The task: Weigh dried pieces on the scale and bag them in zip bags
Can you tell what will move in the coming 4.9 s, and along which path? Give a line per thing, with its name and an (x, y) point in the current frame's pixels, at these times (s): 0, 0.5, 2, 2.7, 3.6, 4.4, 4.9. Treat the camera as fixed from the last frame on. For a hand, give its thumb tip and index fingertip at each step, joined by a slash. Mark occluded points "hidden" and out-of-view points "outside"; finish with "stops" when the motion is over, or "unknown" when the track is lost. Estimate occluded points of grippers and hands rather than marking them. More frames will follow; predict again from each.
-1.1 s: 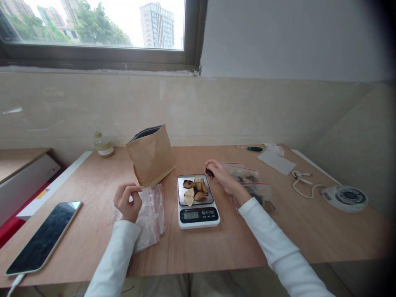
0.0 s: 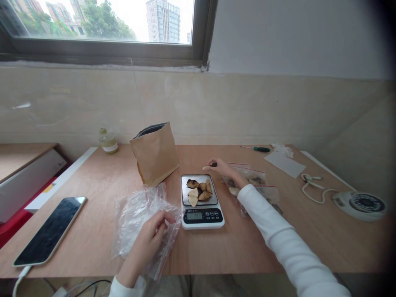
clear zip bag with red seal: (157, 233) (156, 227) (157, 219) (155, 214) (156, 204) (169, 204) (164, 204)
dark round dried piece: (213, 164) (206, 174) (202, 182) stops
pale dried slice: (193, 197) (193, 197) (193, 197) (193, 197) (193, 197) (193, 197) (182, 207)
dark brown dried slice: (204, 196) (204, 196) (204, 196) (204, 196) (205, 199) (171, 202) (167, 202)
left hand: (165, 225)/(173, 225) (169, 232)/(175, 224) (168, 231)/(172, 216) (161, 220)/(162, 205) (142, 202)/(144, 191) (153, 202)/(155, 191) (145, 205)/(149, 193)
right hand: (204, 169)/(206, 168) (199, 167)/(197, 167) (218, 174)/(207, 173) (223, 203)/(214, 201) (208, 199)/(207, 192) (194, 191)/(191, 181) (196, 196)/(190, 191)

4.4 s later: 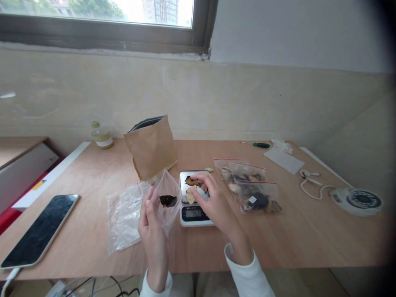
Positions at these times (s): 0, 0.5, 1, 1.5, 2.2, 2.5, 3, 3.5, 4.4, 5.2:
dark round dried piece: (201, 179) (201, 179) (201, 179) (201, 179) (201, 179) (201, 179) (201, 179) (201, 179) (199, 184) (171, 208)
pale dried slice: (191, 195) (179, 205) (166, 216) (165, 217) (162, 217) (164, 217) (161, 217) (161, 218) (164, 219) (166, 218)
dark brown dried slice: (168, 200) (163, 201) (169, 206) (168, 207) (165, 209) (168, 209) (169, 211) (169, 211) hidden hidden
brown and black dried slice: (191, 181) (191, 181) (191, 181) (191, 181) (191, 181) (191, 181) (191, 181) (187, 175) (167, 199) (167, 200)
tan dried slice: hidden hidden hidden (214, 187) (165, 199) (167, 199) (164, 199) (164, 199) hidden hidden
left hand: (149, 202)/(151, 189) (139, 206)/(144, 191) (145, 208)/(150, 193) (144, 206)/(149, 193) (143, 207)/(148, 194) (145, 207)/(150, 193) (143, 210)/(149, 195) (144, 211)/(149, 196) (146, 210)/(152, 195) (148, 210)/(152, 194)
right hand: (192, 189)/(189, 179) (194, 193)/(187, 188) (198, 183)/(192, 174) (212, 189)/(209, 177) (204, 185)/(199, 179) (207, 190)/(199, 185) (190, 177)/(185, 171) (189, 179)/(183, 172) (203, 185)/(197, 182) (185, 207)/(182, 189)

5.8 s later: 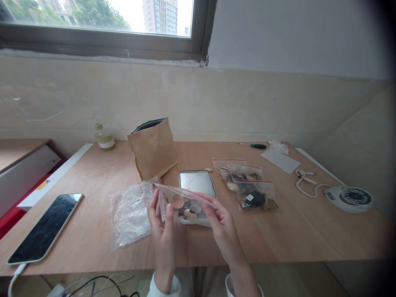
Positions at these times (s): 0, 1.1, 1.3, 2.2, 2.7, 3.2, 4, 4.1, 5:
clear zip bag with red seal: (184, 206) (195, 203) (194, 207) (191, 221) (198, 226) (194, 221) (198, 219) (197, 219) (195, 222)
left hand: (169, 204)/(157, 192) (177, 194)/(173, 191) (176, 196)/(172, 193) (164, 204)/(162, 205) (167, 213)/(164, 214) (166, 207)/(166, 204) (171, 207)/(169, 205) (171, 207)/(170, 204) (173, 210)/(171, 209)
right hand: (204, 203)/(193, 195) (224, 188)/(211, 189) (225, 191)/(210, 191) (227, 204)/(216, 199) (234, 208)/(230, 209) (224, 207)/(220, 203) (226, 206)/(223, 206) (225, 205)/(221, 204) (216, 209)/(213, 208)

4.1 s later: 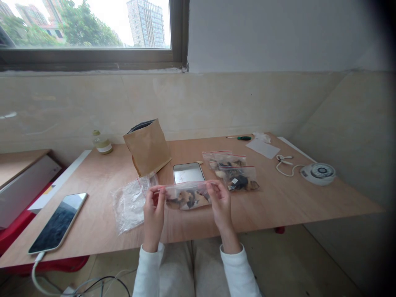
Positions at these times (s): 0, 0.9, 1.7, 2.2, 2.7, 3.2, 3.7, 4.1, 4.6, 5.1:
clear zip bag with red seal: (186, 198) (184, 200) (184, 203) (183, 203) (183, 201) (187, 204) (187, 203) (188, 203) (190, 202) (238, 181)
left hand: (164, 190)/(164, 190) (165, 193)/(165, 193) (171, 196)/(171, 199) (173, 195)/(173, 196) (173, 196)/(172, 198) (183, 200)/(185, 201) (180, 197)/(182, 196) (175, 195)/(176, 194) (164, 188)/(177, 194) (151, 184)/(143, 176)
right hand: (207, 184)/(206, 185) (201, 188)/(199, 189) (196, 192)/(196, 194) (193, 196)/(192, 197) (194, 197)/(196, 182) (195, 194)/(188, 202) (196, 191)/(191, 197) (199, 191)/(196, 196) (212, 185)/(206, 191) (257, 165)/(255, 172)

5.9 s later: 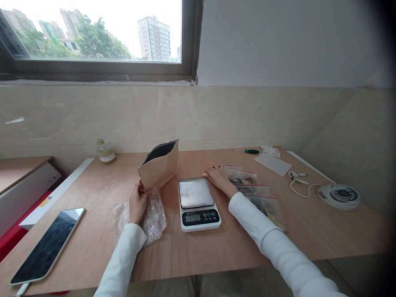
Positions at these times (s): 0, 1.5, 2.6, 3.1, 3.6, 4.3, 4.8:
brown paper pouch: (160, 167) (167, 189) (163, 182) (165, 175) (167, 179) (165, 183) (166, 186)
right hand: (207, 173)/(205, 174) (164, 195)/(156, 192) (175, 188)/(169, 192) (191, 185)/(188, 186) (193, 184)/(190, 182) unknown

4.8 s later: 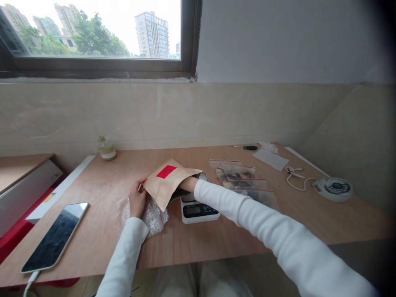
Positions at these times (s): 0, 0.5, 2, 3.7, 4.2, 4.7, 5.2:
brown paper pouch: (168, 181) (164, 176) (165, 168) (171, 181) (171, 183) (167, 180) (166, 178)
tan and brown dried pieces: hidden hidden (205, 187) (189, 197) stops

